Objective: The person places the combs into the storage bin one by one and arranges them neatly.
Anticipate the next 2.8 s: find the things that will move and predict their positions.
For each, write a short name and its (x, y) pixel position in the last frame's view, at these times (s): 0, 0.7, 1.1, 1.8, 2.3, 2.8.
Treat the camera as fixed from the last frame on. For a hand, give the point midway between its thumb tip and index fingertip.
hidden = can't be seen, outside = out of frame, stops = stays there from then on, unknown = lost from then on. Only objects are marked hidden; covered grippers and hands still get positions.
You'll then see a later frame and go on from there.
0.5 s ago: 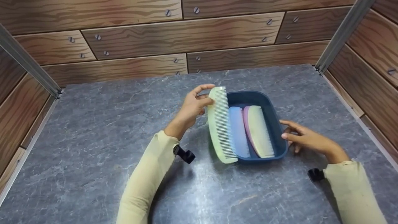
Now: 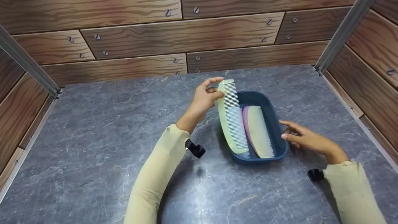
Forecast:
light green comb: (231, 117) (235, 123) (236, 125) (236, 128) (237, 132) (237, 132)
left hand: (229, 92) (236, 99) (238, 102) (236, 106) (233, 103) (232, 104)

